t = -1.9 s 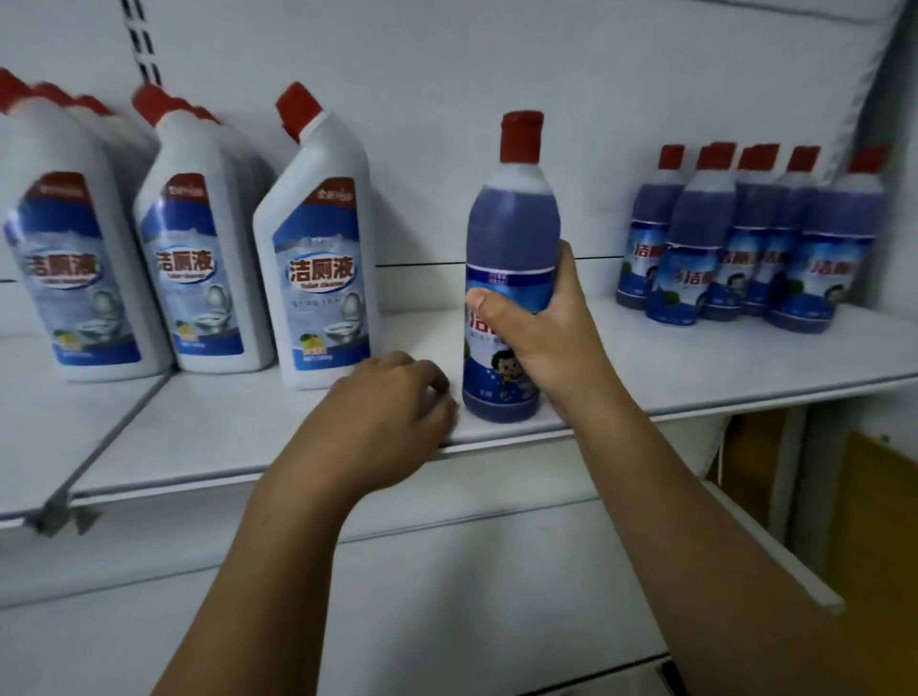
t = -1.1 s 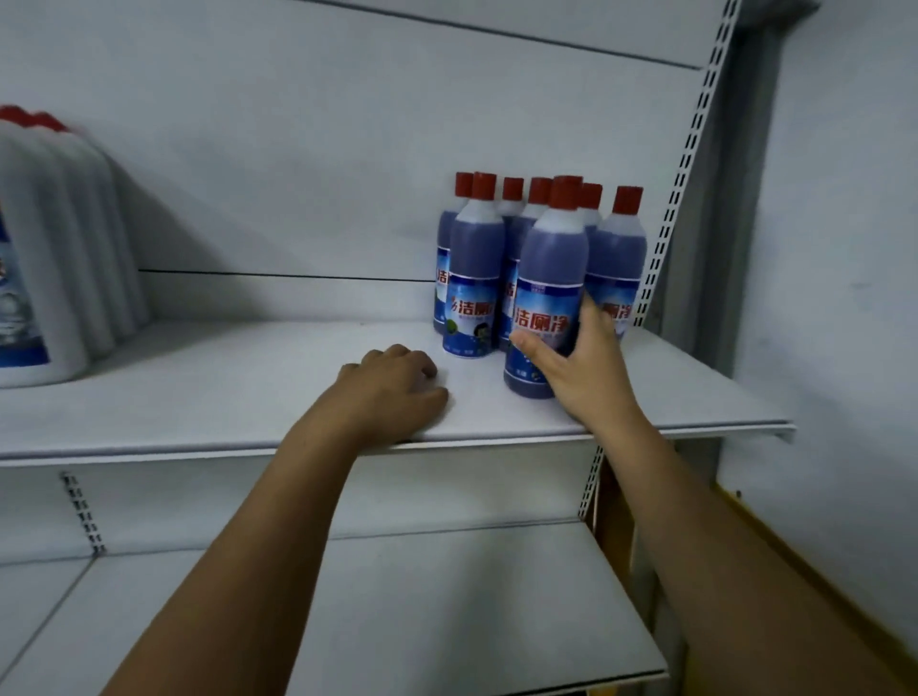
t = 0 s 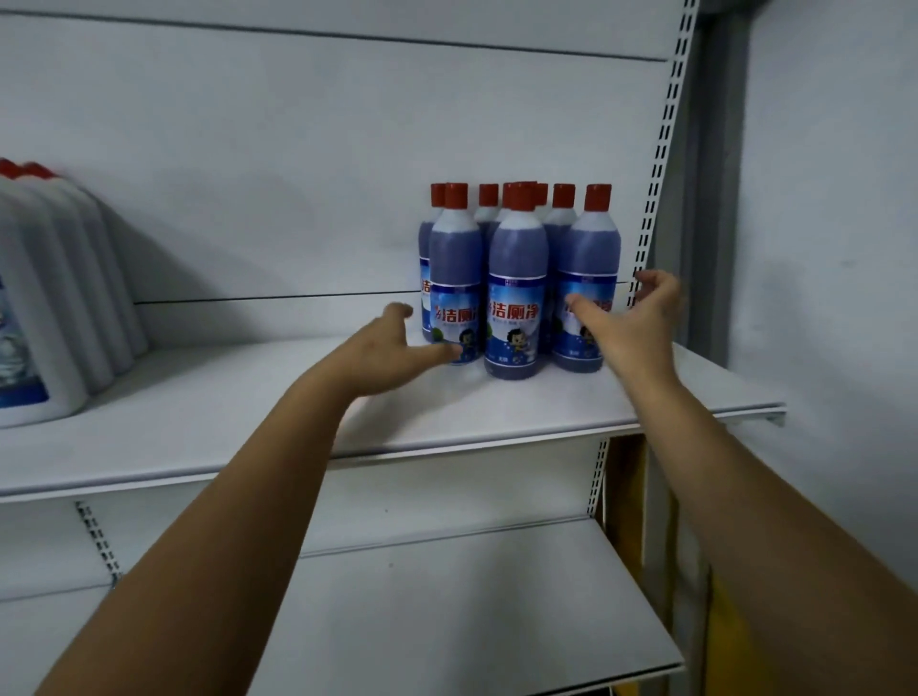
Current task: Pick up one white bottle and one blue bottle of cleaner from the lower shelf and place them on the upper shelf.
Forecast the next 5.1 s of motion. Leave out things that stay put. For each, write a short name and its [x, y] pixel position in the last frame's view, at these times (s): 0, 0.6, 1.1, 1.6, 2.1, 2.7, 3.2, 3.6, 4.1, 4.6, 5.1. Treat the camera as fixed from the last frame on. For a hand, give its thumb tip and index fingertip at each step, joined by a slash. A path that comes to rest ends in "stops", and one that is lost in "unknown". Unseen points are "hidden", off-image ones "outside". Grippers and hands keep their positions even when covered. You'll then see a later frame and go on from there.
left hand: [456, 344]/[414, 307] [503, 321]/[454, 277] [493, 331]/[456, 279] [494, 332]/[456, 281] [506, 344]/[446, 276] [508, 343]/[453, 275] [525, 350]/[447, 272] [529, 348]/[450, 278] [502, 345]/[444, 282] [504, 345]/[451, 283] [509, 351]/[448, 281]
right hand: [571, 299]/[636, 272] [551, 339]/[553, 301] [547, 338]/[551, 303] [541, 340]/[546, 302] [544, 335]/[550, 297] [548, 332]/[556, 297] [561, 331]/[581, 295] [560, 332]/[579, 296] [546, 345]/[558, 299] stops

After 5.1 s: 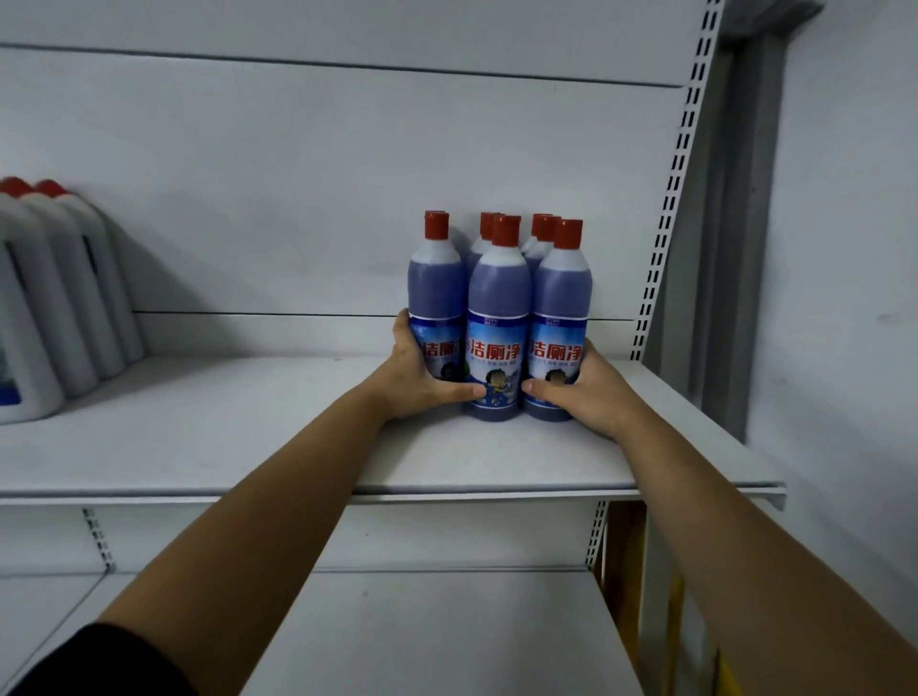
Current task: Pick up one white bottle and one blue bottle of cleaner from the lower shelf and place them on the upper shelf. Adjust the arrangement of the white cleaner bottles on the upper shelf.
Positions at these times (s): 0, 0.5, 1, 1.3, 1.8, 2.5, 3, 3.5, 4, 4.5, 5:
left hand: [478, 390]/[426, 310] [476, 395]/[424, 340] [454, 418]/[409, 400] [451, 422]/[409, 402] [452, 420]/[404, 373] [470, 405]/[438, 336] [466, 415]/[427, 398] [373, 444]/[355, 415] outside/[3, 451] outside outside
right hand: [524, 387]/[541, 339] [523, 390]/[542, 338] [564, 419]/[577, 413] [560, 430]/[580, 393] [525, 397]/[564, 332] [519, 396]/[547, 338] [551, 423]/[572, 414] [418, 440]/[425, 436] [122, 454]/[150, 448] outside/[101, 347] outside/[17, 354]

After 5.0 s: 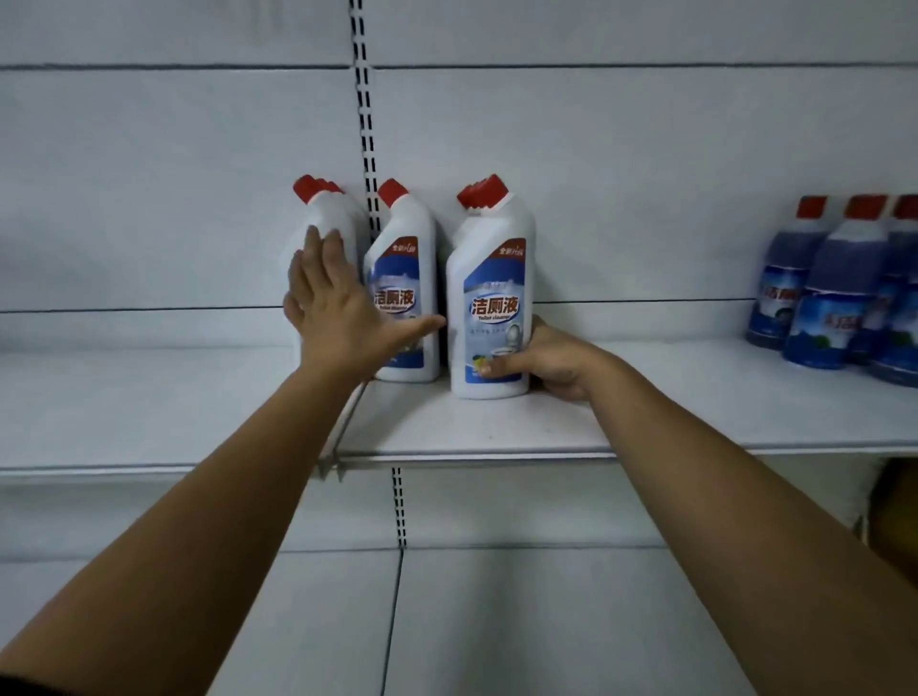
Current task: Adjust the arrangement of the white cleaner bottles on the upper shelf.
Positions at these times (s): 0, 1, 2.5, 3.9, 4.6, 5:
white angled-neck cleaner bottle: [323, 265] [330, 284] [326, 285] [325, 287] [325, 287] hidden
left hand: [438, 309]/[332, 231] [367, 345]/[310, 300] [362, 345]/[340, 320] [329, 416]/[319, 403] outside outside
right hand: [474, 384]/[479, 339] [464, 376]/[470, 343] [453, 366]/[463, 334] [452, 417]/[454, 422] [7, 427]/[49, 415] outside

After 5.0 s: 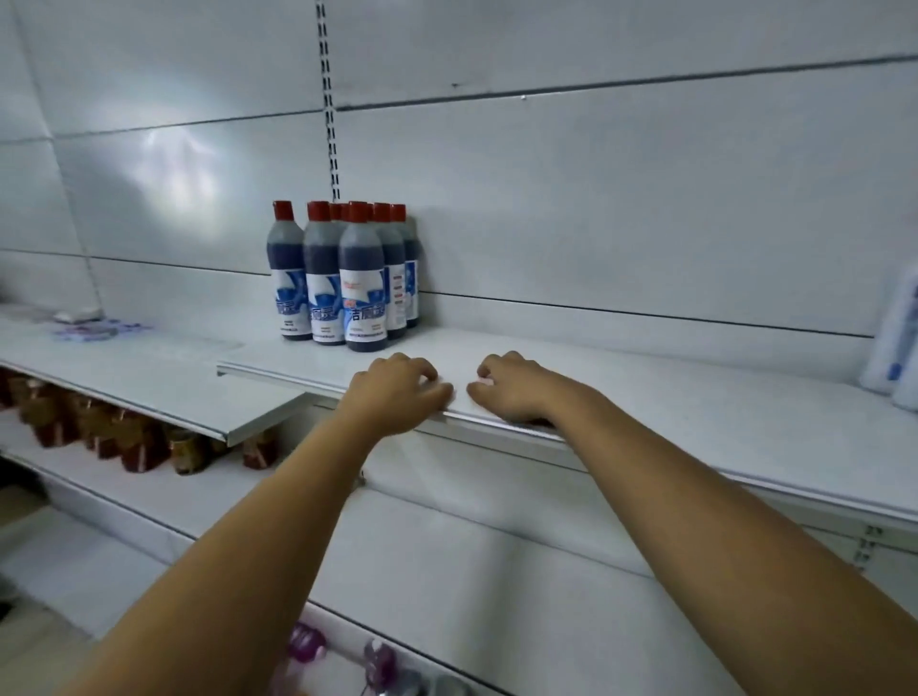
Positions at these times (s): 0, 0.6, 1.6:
left hand: [451, 385]/[435, 379] [325, 314]/[266, 273] [315, 288]/[308, 262]
right hand: [469, 384]/[482, 370] [377, 342]/[391, 320] [327, 325]/[386, 295]

